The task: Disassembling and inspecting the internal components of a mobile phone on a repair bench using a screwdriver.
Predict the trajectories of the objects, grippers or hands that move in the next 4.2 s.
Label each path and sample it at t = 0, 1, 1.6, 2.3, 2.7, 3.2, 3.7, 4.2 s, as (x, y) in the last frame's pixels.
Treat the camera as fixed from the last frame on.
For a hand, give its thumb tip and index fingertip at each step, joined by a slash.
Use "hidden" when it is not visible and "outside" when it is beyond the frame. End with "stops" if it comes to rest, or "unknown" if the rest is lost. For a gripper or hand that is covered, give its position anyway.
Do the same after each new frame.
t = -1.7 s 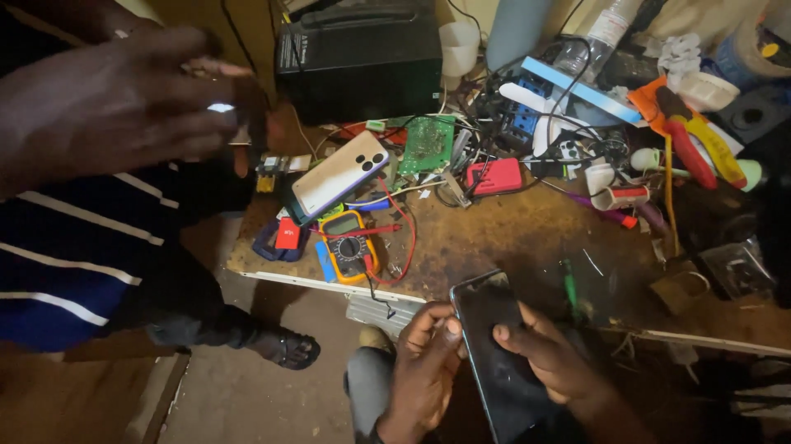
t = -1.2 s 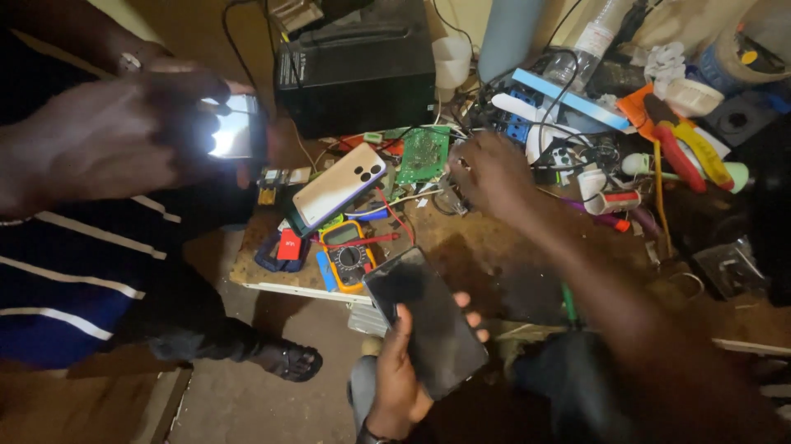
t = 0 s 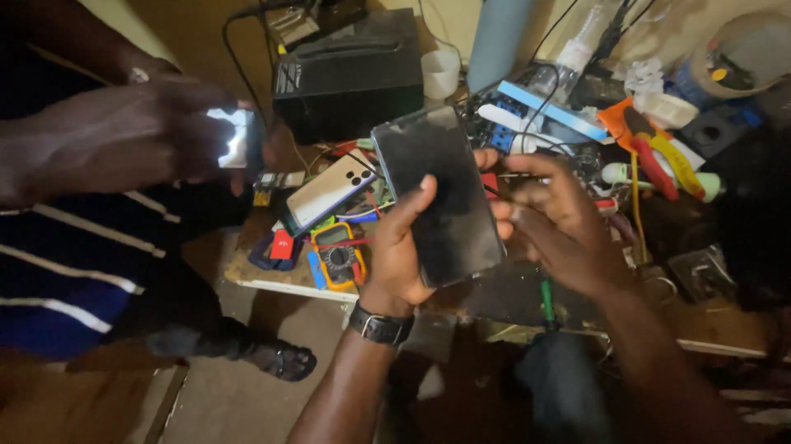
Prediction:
black smartphone: (438, 195) (407, 224) (410, 229) (377, 214) (365, 219) (366, 226) (386, 246) (364, 263)
black charging cable: (525, 197) (482, 267) (443, 272) (444, 275) (440, 275) (450, 279) (448, 294) (446, 306)
left hand: (425, 183)/(484, 158) (364, 199)/(419, 188) (364, 207)/(418, 192) (331, 209)/(413, 185) (322, 225)/(398, 187) (305, 251)/(417, 190) (352, 277)/(405, 223) (311, 277)/(361, 214)
right hand: (514, 212)/(505, 178) (496, 275)/(486, 259) (450, 280)/(457, 277) (455, 275)/(464, 312) (454, 277)/(452, 310) (462, 279)/(453, 278) (413, 333)/(452, 225) (450, 315)/(458, 287)

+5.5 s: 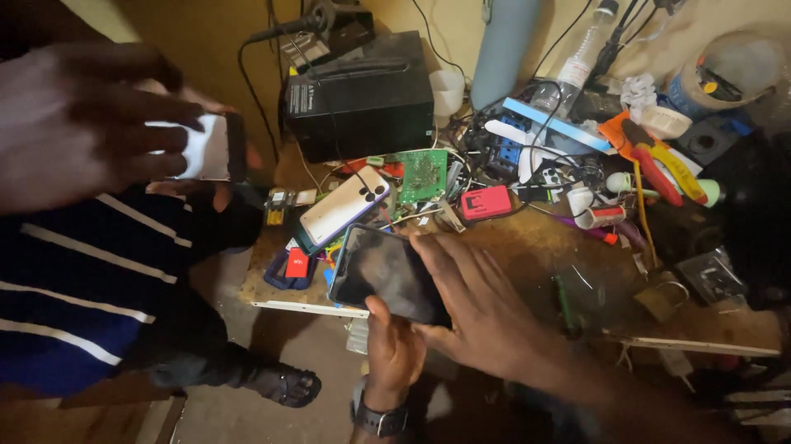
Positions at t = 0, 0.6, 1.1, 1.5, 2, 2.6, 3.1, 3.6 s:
black smartphone: (393, 276) (417, 169) (392, 94) (387, 97) (390, 102) (391, 102) (391, 102) (384, 101)
left hand: (371, 302)/(410, 266) (501, 380)/(491, 346) (529, 377)/(514, 381) (527, 375)/(517, 370) (522, 375)/(527, 347) (514, 367)/(511, 365) (508, 362)/(503, 368) (505, 357)/(504, 355)
right hand: (405, 331)/(415, 236) (425, 227)/(429, 124) (417, 133)/(387, 52) (409, 132)/(384, 63) (412, 138)/(386, 71) (412, 136)/(385, 73) (410, 134)/(384, 74) (405, 132)/(378, 72)

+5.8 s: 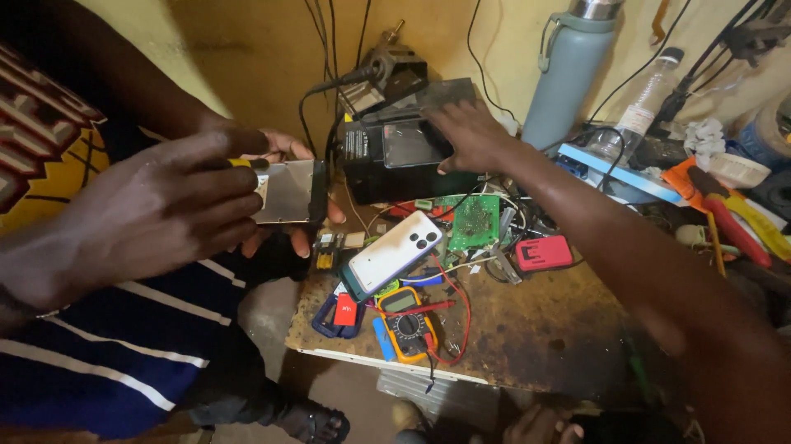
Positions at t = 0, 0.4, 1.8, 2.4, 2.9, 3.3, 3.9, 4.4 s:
gold phone stacked on dark green phone: (394, 253) (394, 253) (390, 254) (396, 247) (429, 237) (414, 250) (424, 238) (424, 238)
left hand: (247, 160)/(285, 166) (220, 161)/(273, 156) (415, 367)/(423, 359) (352, 323)/(330, 309) (353, 315)/(333, 304) (371, 356)/(366, 346) (361, 344)/(363, 337) (367, 344)/(370, 335)
right hand: (437, 174)/(423, 111) (436, 164)/(419, 110) (426, 260)/(415, 248) (411, 260)/(408, 252) (445, 253)/(439, 245) (401, 235)/(386, 237) (333, 247)/(321, 235) (352, 226)/(349, 215)

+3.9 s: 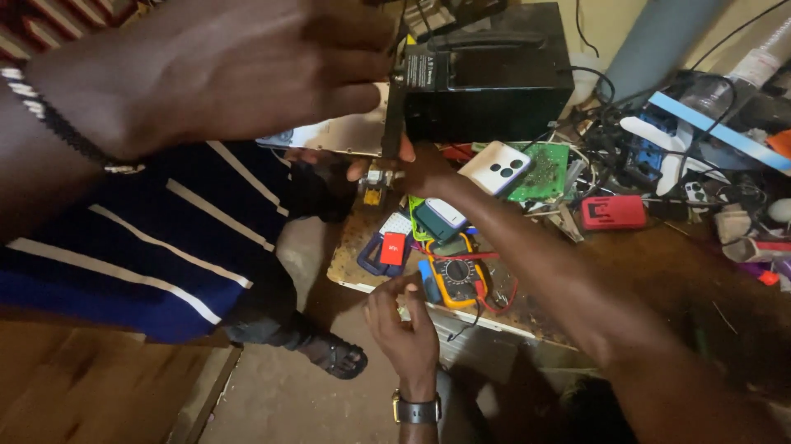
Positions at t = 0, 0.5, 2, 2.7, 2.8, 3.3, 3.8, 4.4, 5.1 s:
lime green phone housing: (418, 218) (418, 218) (575, 262) (635, 314) (630, 308) (676, 294) (691, 297) (711, 294) (770, 298)
small phone circuit board with white screen: hidden hidden (623, 217) (659, 326) (658, 327) (683, 342) (682, 334) (672, 324) (680, 325)
left hand: (409, 288)/(410, 281) (413, 288)/(416, 280) (513, 310)/(511, 296) (635, 340)/(620, 313) (632, 335)/(612, 303) (684, 344)/(682, 323) (691, 348)/(676, 327) (676, 326)/(661, 335) (696, 336)/(688, 334)
right hand: (381, 186)/(369, 172) (400, 167)/(396, 156) (624, 213)/(624, 204) (662, 332)/(660, 325) (664, 331)/(660, 325) (677, 367)/(672, 330) (674, 362)/(678, 330) (676, 357)/(664, 332) (700, 353)/(678, 330)

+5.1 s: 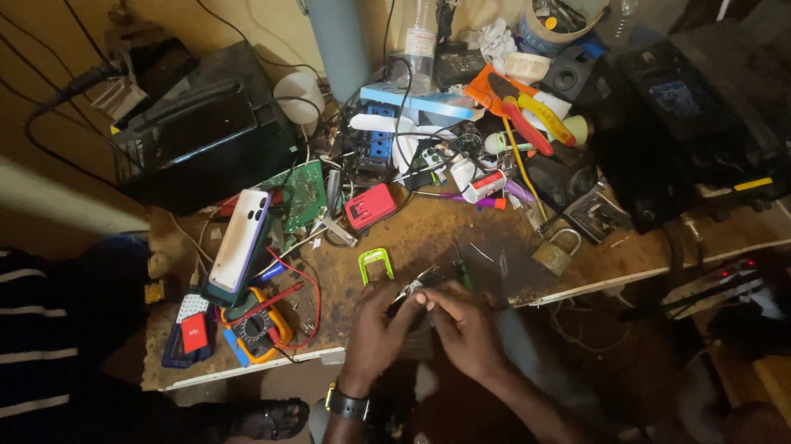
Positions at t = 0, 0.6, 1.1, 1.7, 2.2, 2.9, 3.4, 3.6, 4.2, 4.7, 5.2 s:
lime green phone housing: (377, 270) (379, 268) (388, 280) (439, 236) stops
small phone circuit board with white screen: (413, 287) (417, 290) (436, 283) (440, 271) (433, 282) (434, 296) (437, 314) (433, 299) stops
green screwdriver: (465, 274) hidden hidden hidden hidden (485, 278) (358, 268) (361, 248) stops
left hand: (417, 295)/(422, 291) (413, 300)/(410, 286) (415, 304)/(404, 286) (419, 278)/(417, 273) (435, 316)/(447, 329) (435, 318)/(447, 335) stops
right hand: (435, 303)/(417, 290) (421, 291)/(423, 285) (447, 286)/(450, 285) (454, 289)/(445, 276) (454, 318)/(436, 293) (483, 290)/(481, 263) (388, 271)/(369, 258) (436, 269)/(432, 267) (458, 306)/(449, 293) (454, 307)/(453, 295) (469, 293)/(467, 284)

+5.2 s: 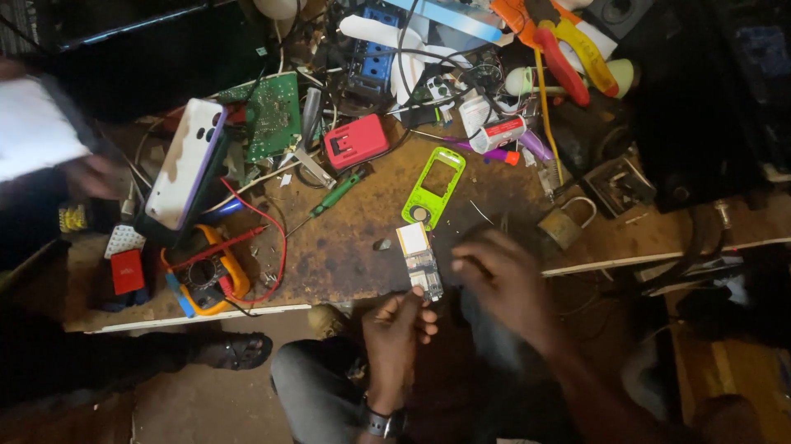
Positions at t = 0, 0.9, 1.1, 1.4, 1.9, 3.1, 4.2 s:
brass padlock: (565, 223) (563, 218) (558, 215) (563, 234) (317, 237) (319, 245) (319, 245)
dark rounded object: (590, 131) (590, 131) (590, 131) (590, 131) (590, 131) (620, 152) (585, 87)
left hand: (418, 288)/(426, 305) (419, 292)/(426, 310) (419, 292)/(426, 309) (419, 293)/(426, 310) (417, 303)/(426, 316) (419, 292)/(426, 313) (420, 292)/(428, 312)
right hand: (462, 263)/(460, 251) (558, 249)/(565, 226) (556, 246)/(562, 229) (559, 262)/(566, 244) (329, 274)/(313, 257) (607, 183)/(634, 128) (563, 80)/(580, 90)

